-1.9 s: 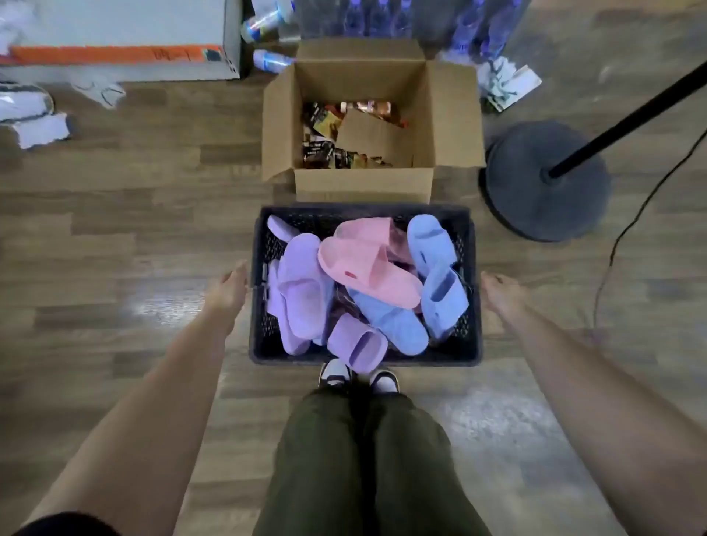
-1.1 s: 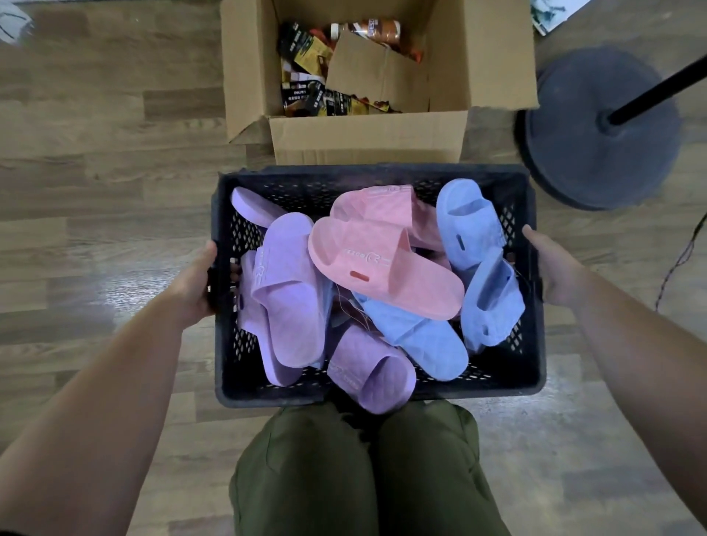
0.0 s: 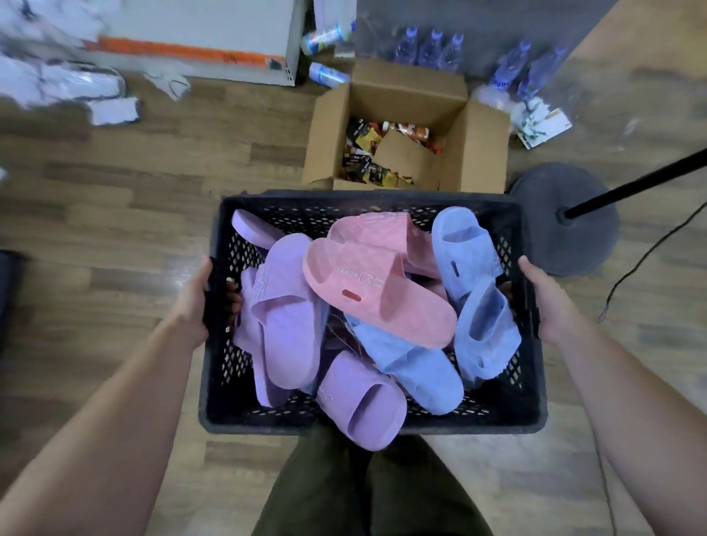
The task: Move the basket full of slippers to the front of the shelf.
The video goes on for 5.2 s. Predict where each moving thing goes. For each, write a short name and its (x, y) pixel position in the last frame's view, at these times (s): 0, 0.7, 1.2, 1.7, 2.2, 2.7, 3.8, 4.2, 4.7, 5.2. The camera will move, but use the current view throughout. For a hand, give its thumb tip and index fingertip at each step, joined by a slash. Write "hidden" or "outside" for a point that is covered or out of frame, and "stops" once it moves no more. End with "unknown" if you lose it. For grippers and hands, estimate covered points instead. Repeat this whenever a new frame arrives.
black plastic basket: (372, 313) outside outside outside hidden hidden hidden outside outside outside
left hand: (208, 254)/(233, 290) outside unknown
right hand: (515, 256)/(495, 282) (227, 152)/(230, 230) outside unknown

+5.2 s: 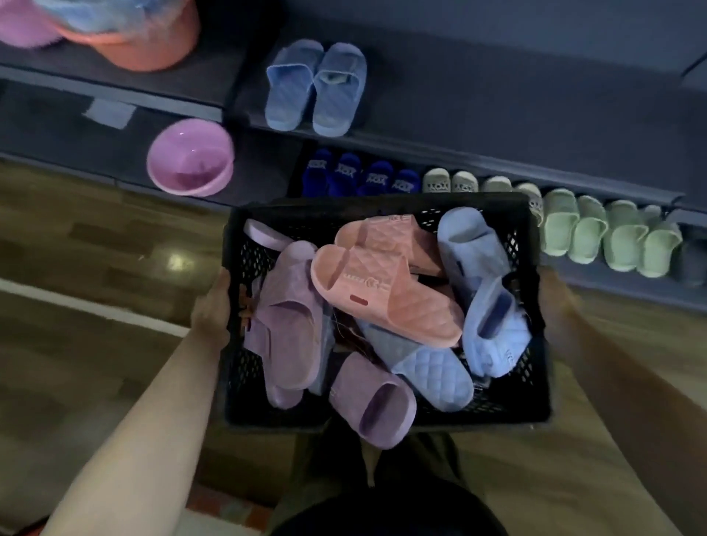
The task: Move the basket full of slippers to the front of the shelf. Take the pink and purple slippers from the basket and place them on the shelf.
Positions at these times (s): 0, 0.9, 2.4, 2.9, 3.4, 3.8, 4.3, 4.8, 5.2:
black plastic basket: (384, 314) (367, 296) stops
purple slipper: (292, 315) (292, 315) (292, 315) (292, 315) (292, 315) (292, 315) (337, 293) (338, 284) (337, 282)
purple slipper: (263, 345) (263, 345) (263, 345) (263, 345) (263, 345) (263, 345) (263, 345) (263, 345) (279, 266)
left hand: (225, 271)/(243, 287) (288, 250)/(292, 262) (302, 282)/(305, 288) (305, 307)/(307, 306) (286, 302)/(289, 298) (261, 281)/(264, 280) (268, 284)/(272, 283) (291, 292)/(294, 295) (295, 291)/(302, 293)
right hand: (536, 269)/(516, 282) (458, 300)/(449, 303) (440, 325)/(432, 333) (413, 333)/(409, 347) (375, 317)/(373, 327) (322, 293)/(320, 294) (315, 276)/(308, 281) (322, 274)/(320, 283) (318, 277)/(320, 284)

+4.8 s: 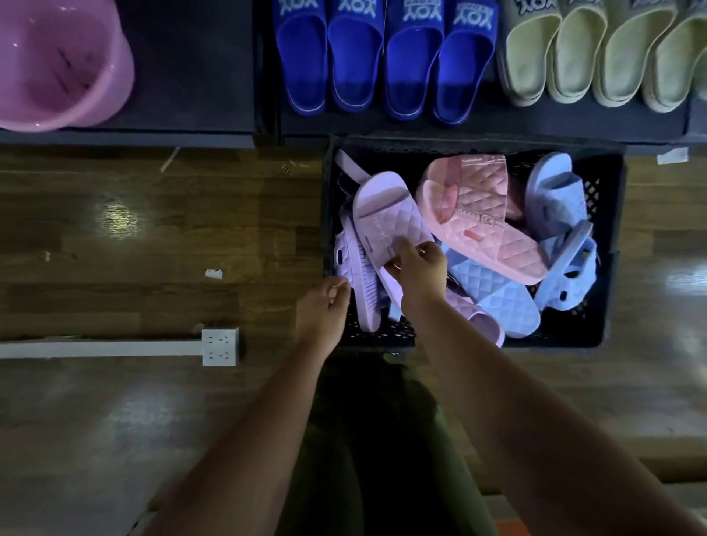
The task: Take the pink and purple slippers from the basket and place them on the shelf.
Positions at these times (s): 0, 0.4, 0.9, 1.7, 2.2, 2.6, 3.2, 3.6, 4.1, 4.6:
purple slipper: (392, 230) (392, 229) (404, 225) (429, 236) (419, 278) (411, 283) (390, 284) stops
purple slipper: (356, 269) (358, 269) (367, 275) (373, 285) (333, 268) (346, 268) (400, 260) (427, 254) (449, 254) (497, 249)
purple slipper: (351, 167) (351, 167) (351, 167) (351, 167) (351, 167) (351, 167) (351, 167) (378, 163) (371, 192) (406, 182)
left hand: (347, 282)/(350, 282) (347, 272)/(356, 270) (371, 266)/(371, 264) (365, 278)/(364, 266) (319, 257)/(329, 248) (339, 244)/(342, 266) (384, 207)/(399, 227) (367, 141)/(351, 102) (355, 169)/(339, 173) (415, 260)/(376, 249)
right hand: (400, 236)/(398, 253) (391, 242)/(399, 256) (411, 245)/(419, 257) (437, 257)/(443, 250) (423, 282)/(425, 293) (411, 289)/(406, 294) (393, 254)/(392, 241) (437, 252)/(432, 238) (466, 237)/(465, 239) (547, 241)/(532, 240)

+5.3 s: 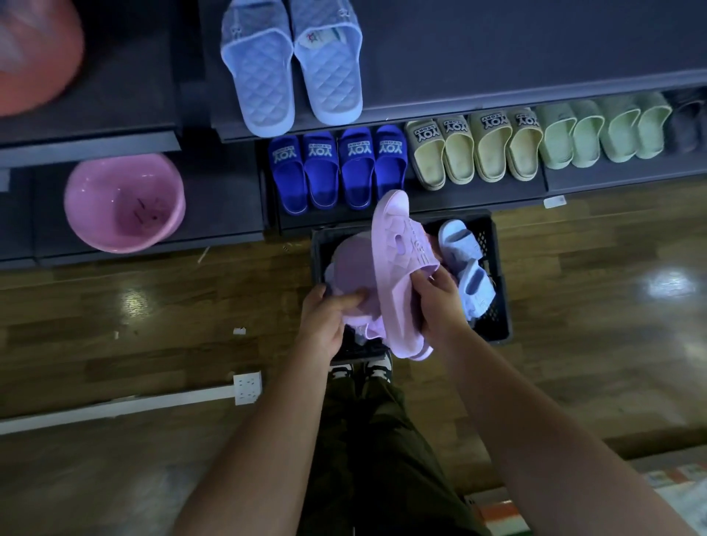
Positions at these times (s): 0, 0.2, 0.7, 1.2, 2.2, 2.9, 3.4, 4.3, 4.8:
purple slipper: (402, 272) (413, 262) (466, 281) (510, 280) (501, 261) (569, 242) outside hidden outside
purple slipper: (356, 276) (377, 291) (461, 278) (510, 287) (489, 268) (554, 259) outside outside outside
pink slipper: (394, 271) (394, 271) (394, 271) (394, 271) (406, 280) (447, 275) (702, 129) outside outside
pink slipper: (408, 242) (408, 242) (408, 242) (408, 242) (406, 240) (439, 222) outside hidden outside
left hand: (372, 296)/(355, 282) (384, 310)/(376, 290) (463, 304)/(446, 272) (510, 294)/(496, 288) (425, 247)/(419, 240) (437, 243)/(433, 237) outside unknown
right hand: (413, 271)/(409, 272) (431, 263)/(432, 261) (489, 272)/(490, 277) (512, 279)/(491, 285) (508, 257)/(505, 246) (597, 230)/(580, 230) outside unknown

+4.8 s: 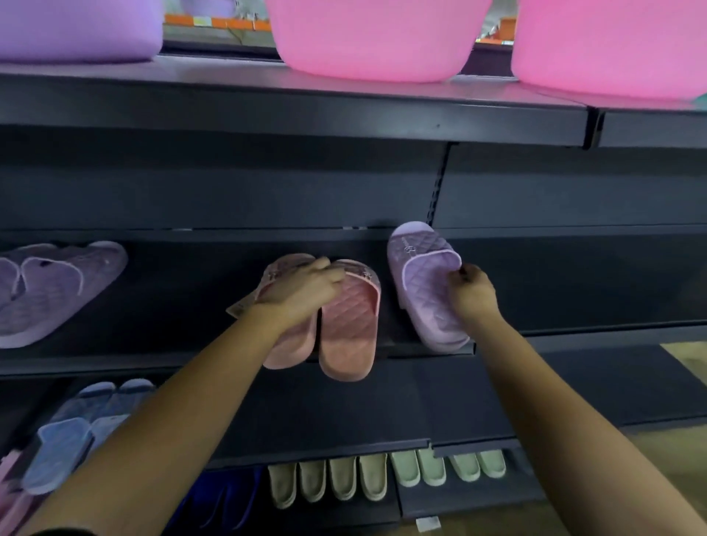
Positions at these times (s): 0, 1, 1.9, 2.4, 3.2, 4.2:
purple slipper: (429, 282) (428, 272) (431, 270) (431, 270) (431, 270) (439, 268)
purple slipper: (418, 315) (419, 307) (437, 317) stops
pink slipper: (287, 313) (286, 308) (260, 300) (196, 265) (170, 278) (161, 288)
pink slipper: (349, 318) (350, 318) (323, 304) (271, 260) (227, 283) (227, 284)
left hand: (338, 284)/(341, 291) (325, 297)/(321, 288) (283, 314)/(239, 274) (213, 286)/(162, 261) (190, 288)/(156, 283) (451, 281)/(419, 289)
right hand: (453, 270)/(449, 276) (447, 266)/(443, 243) (319, 306)/(338, 282) (271, 270)/(280, 229) (216, 305)/(235, 264) (491, 281)/(485, 284)

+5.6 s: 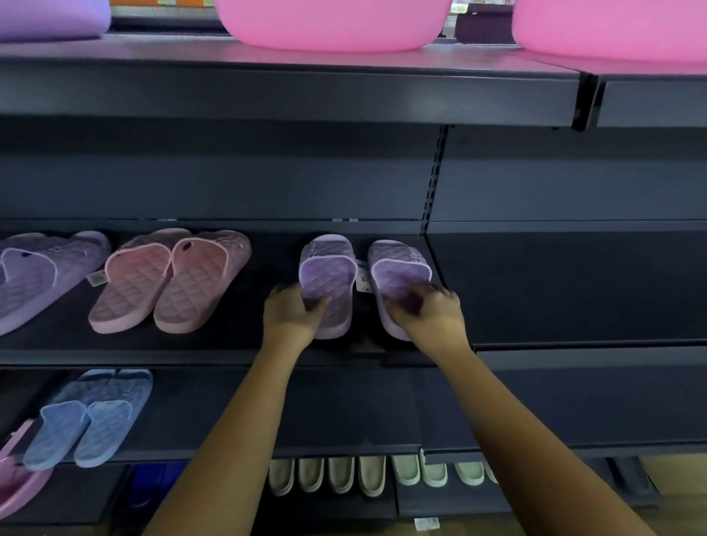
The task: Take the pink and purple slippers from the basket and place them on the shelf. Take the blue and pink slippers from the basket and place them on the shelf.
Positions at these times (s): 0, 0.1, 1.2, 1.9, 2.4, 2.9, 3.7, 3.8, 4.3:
purple slipper: (328, 285) (325, 284) (281, 278) (279, 286) (279, 286) hidden hidden hidden hidden
purple slipper: (400, 287) (389, 284) (336, 276) (339, 292) (339, 292) hidden hidden hidden hidden
left hand: (328, 294)/(309, 304) (327, 295)/(306, 301) (270, 291)/(259, 293) (232, 442)/(228, 412) outside outside outside outside outside
right hand: (386, 300)/(404, 304) (373, 304)/(390, 298) (314, 310)/(343, 288) (314, 433)/(318, 405) outside outside outside outside outside

